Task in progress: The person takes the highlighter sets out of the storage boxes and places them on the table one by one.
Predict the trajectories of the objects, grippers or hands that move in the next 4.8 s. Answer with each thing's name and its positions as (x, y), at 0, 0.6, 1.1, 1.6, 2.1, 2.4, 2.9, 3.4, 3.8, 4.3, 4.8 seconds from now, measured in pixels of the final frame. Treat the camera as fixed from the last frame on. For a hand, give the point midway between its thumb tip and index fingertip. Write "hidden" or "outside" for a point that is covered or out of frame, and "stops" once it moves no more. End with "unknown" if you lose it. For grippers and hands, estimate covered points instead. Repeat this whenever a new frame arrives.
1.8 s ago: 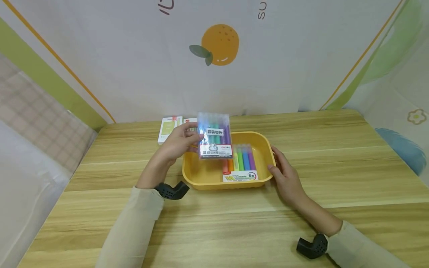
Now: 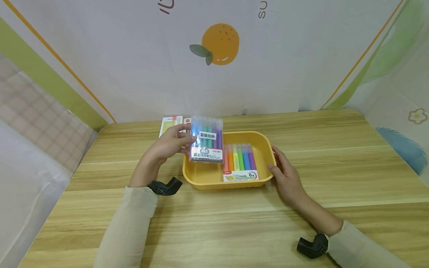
clear pack of blue, green and purple highlighters: (206, 139) (207, 142) (208, 142) (207, 143) (202, 141) (198, 138) (191, 134) (180, 129) (171, 125) (162, 122) (155, 118)
left hand: (190, 132) (191, 135) (191, 137) (191, 137) (186, 135) (182, 133) (174, 128) (162, 123) (153, 119) (143, 117) (135, 114)

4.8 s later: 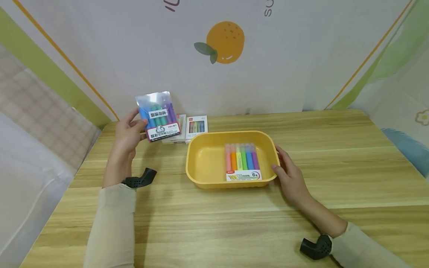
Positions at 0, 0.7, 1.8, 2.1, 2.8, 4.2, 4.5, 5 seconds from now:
clear pack of blue, green and purple highlighters: (158, 116) (151, 116) (138, 124) (140, 126) (143, 132) (148, 131) stops
left hand: (138, 113) (133, 115) (120, 123) (123, 124) (127, 131) (132, 131) (134, 132) (137, 130)

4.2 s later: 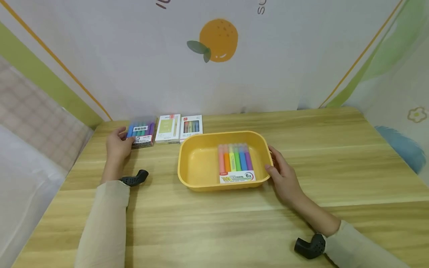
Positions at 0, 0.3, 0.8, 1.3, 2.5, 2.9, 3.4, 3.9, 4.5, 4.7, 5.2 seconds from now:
left hand: (125, 131) (127, 132) (130, 131) (130, 127) (161, 114) (173, 117) (190, 124) (205, 134) (212, 141) (213, 143) (215, 146)

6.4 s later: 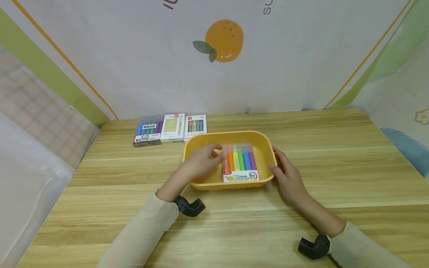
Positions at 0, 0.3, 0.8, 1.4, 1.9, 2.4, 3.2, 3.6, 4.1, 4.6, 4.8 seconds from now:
left hand: (221, 152) (224, 154) (227, 155) (226, 154) (227, 155) (224, 150) (228, 152) (228, 153) (229, 154) (230, 158) (230, 160)

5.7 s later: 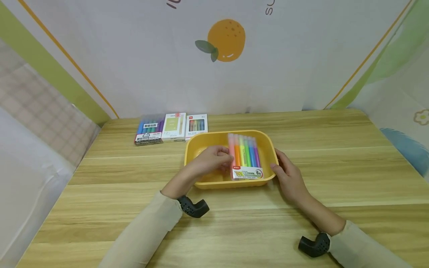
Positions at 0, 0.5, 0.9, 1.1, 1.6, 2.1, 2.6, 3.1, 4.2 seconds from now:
pack of six rainbow neon highlighters: (245, 156) (245, 157) (245, 156) (245, 156) (245, 157) (245, 156) (244, 156) (244, 156) (239, 150)
left hand: (230, 158) (230, 157) (230, 157) (230, 157) (230, 157) (230, 157) (229, 156) (229, 156) (221, 148)

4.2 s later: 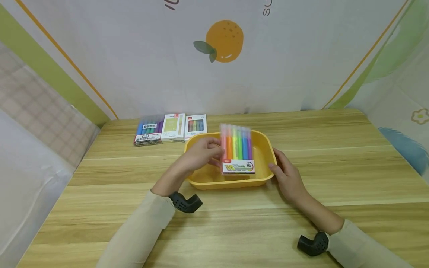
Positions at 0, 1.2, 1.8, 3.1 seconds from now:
pack of six rainbow neon highlighters: (237, 150) (226, 138) (219, 133) (203, 124)
left hand: (220, 148) (208, 137) (201, 132) (184, 124)

